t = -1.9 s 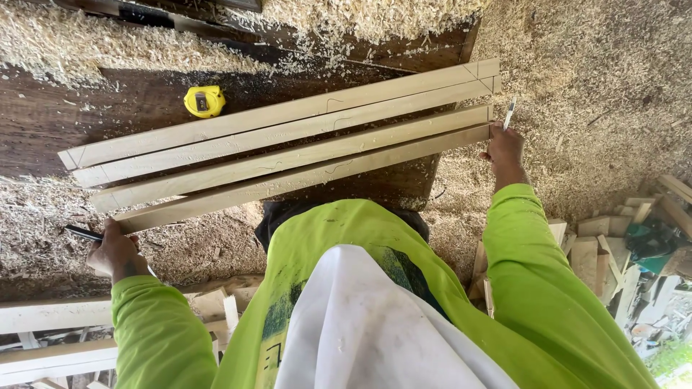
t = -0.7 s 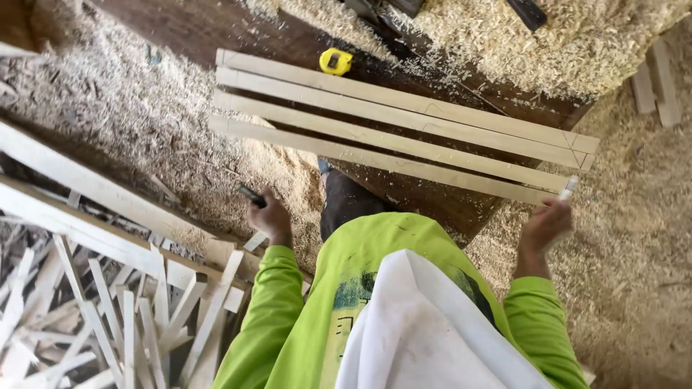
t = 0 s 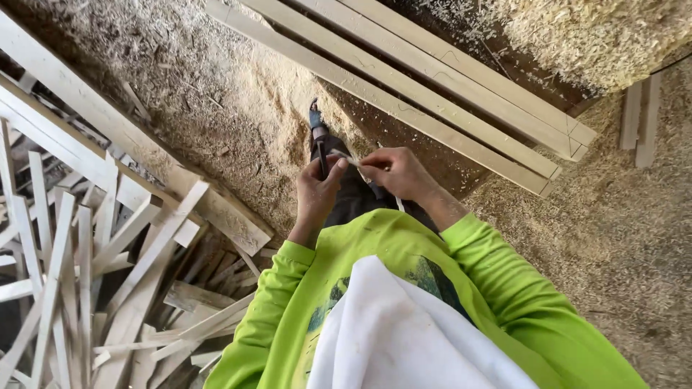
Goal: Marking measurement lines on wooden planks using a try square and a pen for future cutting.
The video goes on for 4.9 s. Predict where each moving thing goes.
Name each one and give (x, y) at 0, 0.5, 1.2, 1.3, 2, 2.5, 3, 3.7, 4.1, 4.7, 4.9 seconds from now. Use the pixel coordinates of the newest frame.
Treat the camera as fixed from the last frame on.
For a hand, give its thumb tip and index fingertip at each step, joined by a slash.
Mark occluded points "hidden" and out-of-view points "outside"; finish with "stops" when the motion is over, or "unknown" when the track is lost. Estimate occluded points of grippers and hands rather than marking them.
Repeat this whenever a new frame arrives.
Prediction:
pale wooden plank: (378, 99) (378, 99) (365, 98) (367, 96) (365, 88) (384, 116) (571, 113) (482, 165) (412, 126) (404, 118) (406, 126)
pale wooden plank: (395, 79) (395, 79) (382, 85) (380, 84) (376, 75) (394, 102) (580, 122) (476, 178) (404, 140) (396, 132) (399, 138)
try square with black handle: (322, 160) (262, 169) (271, 232) (271, 224) (273, 232) (269, 221) (271, 201) (272, 199) (260, 187) (228, 150) (225, 141)
left hand: (341, 161)/(339, 164) (274, 163)/(279, 165) (280, 225)/(284, 231) (279, 216)/(283, 224) (282, 226)/(286, 235) (277, 215)/(282, 223) (279, 199)/(282, 206) (282, 195)/(284, 203) (270, 184)/(273, 193) (240, 147)/(243, 156) (237, 140)/(237, 146)
right hand: (362, 171)/(360, 165) (393, 130)/(417, 91) (406, 130)/(427, 95) (406, 130)/(426, 96) (373, 114)/(391, 68) (400, 147)/(418, 117) (580, 87)/(645, 55) (529, 160)/(516, 171) (460, 134)/(449, 147) (440, 118)/(442, 140) (437, 136)/(435, 157)

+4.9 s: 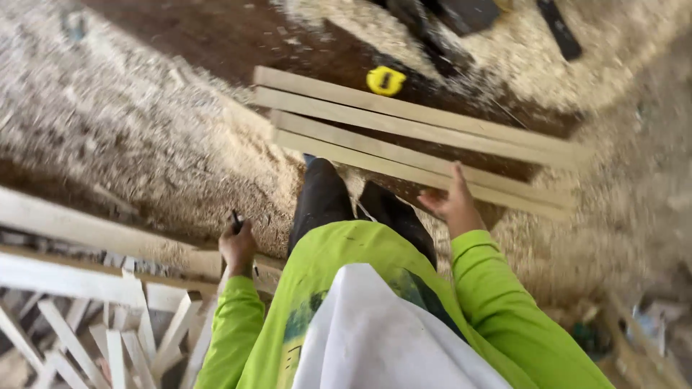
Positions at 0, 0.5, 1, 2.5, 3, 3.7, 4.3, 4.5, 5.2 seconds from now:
pale wooden plank: (419, 162) (427, 169) (427, 169) (398, 148) (392, 139) (385, 136) (381, 138) (382, 141) (397, 162)
pale wooden plank: (417, 177) (427, 185) (427, 185) (383, 161) (378, 152) (369, 146) (366, 147) (366, 151) (381, 181)
try square with black handle: (236, 224) (279, 205) (316, 253) (559, 166) (557, 154) (548, 152) (548, 153) (547, 155) (545, 182)
white pen: hidden (307, 235) (343, 232) (549, 191) (552, 175) (546, 168) (542, 172) (542, 175) (545, 199)
left hand: (248, 219)/(248, 223) (298, 210)/(289, 216) (333, 241)/(334, 237) (407, 176)/(413, 129) (409, 173)/(413, 129) (406, 173)/(407, 129) (399, 170)/(408, 132) (399, 172)/(407, 132) (377, 183)/(389, 144)
right hand: (451, 165)/(447, 177) (351, 228)/(351, 204) (357, 240)/(354, 238) (534, 186)/(528, 190) (530, 174)/(526, 180) (530, 171)/(527, 180) (527, 174)/(521, 182) (527, 177)/(521, 185) (528, 190)/(522, 195)

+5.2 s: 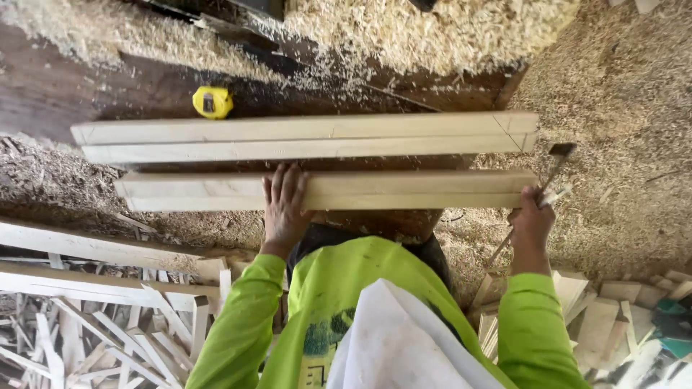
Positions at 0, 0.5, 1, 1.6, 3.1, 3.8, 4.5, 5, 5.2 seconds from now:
pale wooden plank: (327, 184) (325, 183) (322, 181) (324, 171) (331, 170) stops
pale wooden plank: (327, 202) (326, 211) (324, 207) (332, 192) (343, 197) (328, 213) (79, 280) (205, 201) (392, 196)
try square with black handle: (554, 173) (564, 190) (556, 188) (553, 185) (548, 186) (572, 210) (543, 202) (542, 205) (562, 223)
white pen: (555, 197) (561, 215) (558, 211) (557, 207) (557, 206) (554, 214) (550, 221) (549, 224) (567, 243)
left hand: (314, 208)/(306, 169) (314, 213)/(310, 180) (321, 213)/(309, 173) (328, 214)/(304, 149) (206, 190)/(225, 196) (247, 201)/(255, 193) outside/(9, 258) (254, 205)/(194, 177) (396, 224)/(364, 196)
right hand: (527, 187)/(523, 194) (534, 202)/(529, 212) (531, 200)/(527, 210) (539, 194)/(523, 200) (538, 192)/(519, 191) (553, 227)/(533, 218) (524, 212)/(509, 201) (523, 214)/(510, 204) (542, 225)/(529, 219)

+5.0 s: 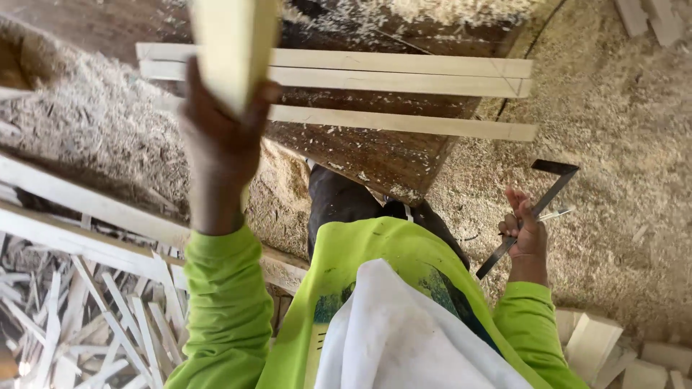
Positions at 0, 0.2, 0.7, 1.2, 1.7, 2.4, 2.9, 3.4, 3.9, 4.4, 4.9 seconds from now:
pale wooden plank: (230, 76) (393, 140) (339, 211) (276, 211) (240, 205) (246, 180) (252, 155) (323, 180) (340, 193) (336, 170) (350, 151)
pale wooden plank: (337, 79) (337, 79) (337, 79) (326, 82) (322, 99) (337, 130) (329, 131) (328, 94) stops
try square with black handle: (549, 194) (569, 214) (618, 91) (547, 93) (545, 104) (558, 132) (549, 127) (574, 100) (574, 179) (580, 166) (570, 157)
white pen: (555, 214) (573, 235) (614, 131) (575, 77) (566, 93) (579, 136) (568, 130) (593, 117) (585, 209) (580, 212) (568, 195)
left hand: (267, 82)/(226, 60) (394, 166)/(368, 139) (368, 215)/(347, 200) (294, 236)/(278, 236) (272, 234)/(268, 236) (287, 204)/(272, 207) (289, 187)/(275, 190) (326, 191)/(310, 177) (363, 204)/(366, 189) (381, 192)/(386, 167) (396, 169)/(389, 144)
right hand: (529, 201)/(518, 195) (548, 214)/(536, 210) (559, 128)/(563, 134) (519, 95)/(521, 99) (514, 122)/(519, 119) (532, 160)/(539, 155) (522, 148)/(529, 150) (539, 108)/(544, 108) (539, 195)/(544, 194) (534, 195)/(537, 194) (528, 180)/(528, 181)

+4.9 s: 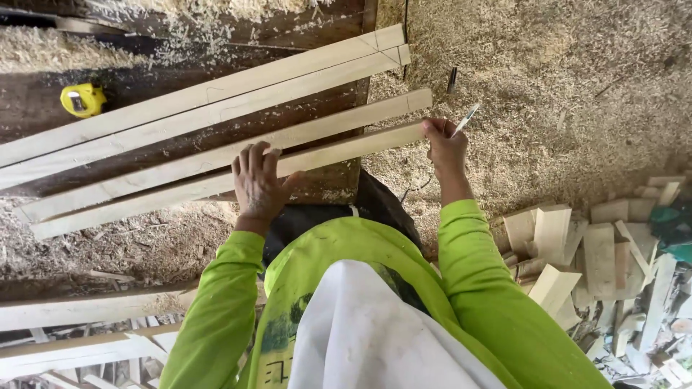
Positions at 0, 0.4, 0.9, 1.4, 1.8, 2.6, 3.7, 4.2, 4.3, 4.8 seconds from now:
pale wooden plank: (232, 155) (248, 155) (236, 164) (228, 166) (219, 169) (231, 169) (216, 175) stops
pale wooden plank: (238, 179) (254, 180) (225, 194) stops
pale wooden plank: (205, 117) (205, 117) (205, 117) (205, 117) (205, 117) (205, 117) (208, 133) (259, 137) (284, 138) (255, 124)
try square with black handle: (452, 84) (448, 73) (442, 58) (436, 52) (447, 57) (439, 25) (410, 51) (465, 159) (466, 148) (469, 97)
white pen: (466, 120) (465, 108) (463, 93) (457, 85) (464, 89) (455, 59) (435, 49) (456, 60) (461, 62) (484, 74)
left hand: (298, 171)/(277, 151) (290, 154)/(271, 134) (260, 169)/(230, 147) (261, 168)/(234, 148) (263, 171)/(240, 149) (260, 172)/(237, 152) (200, 154)/(163, 142) (204, 165)/(187, 139) (196, 169)/(180, 148) (217, 158)/(194, 129)
right hand: (427, 122)/(427, 122) (437, 118)/(444, 120) (422, 102)/(425, 100) (418, 98)/(423, 96) (424, 103)/(432, 105) (416, 80)/(426, 78) (398, 78)/(404, 77) (457, 108)/(461, 72) unknown

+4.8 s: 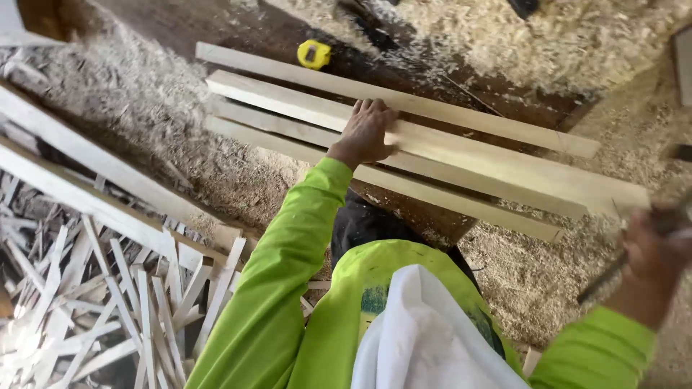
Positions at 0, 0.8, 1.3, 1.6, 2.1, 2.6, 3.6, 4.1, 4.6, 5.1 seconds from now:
pale wooden plank: (398, 160) (386, 155) (392, 148) (388, 161) (393, 174) (397, 187) (412, 181) (478, 180) (492, 180) (491, 177)
pale wooden plank: (422, 142) (389, 121) stops
try square with black handle: (643, 243) (661, 177) (615, 169) (618, 185) (607, 226) (616, 245) (567, 235) stops
white pen: (676, 234) (664, 208) (622, 198) (631, 215) (626, 250) (633, 274) (587, 260) (573, 281) (611, 275) (613, 260)
left hand: (394, 151)/(396, 120) (417, 188)/(410, 149) (420, 156)/(411, 147) (424, 173)/(412, 152) (408, 185)/(410, 168) (411, 205)/(411, 184) (446, 216)/(449, 167) (545, 232)/(590, 209) (542, 233)/(587, 212) (539, 234)/(582, 213)
right hand: (634, 212)/(647, 214) (607, 202)/(614, 208) (580, 188)/(584, 200) (590, 205)/(588, 219) (579, 233)/(583, 241) (583, 254)/(591, 258) (578, 256)/(544, 261) (566, 272)/(535, 271) (601, 256)/(600, 249) (598, 238)/(603, 229)

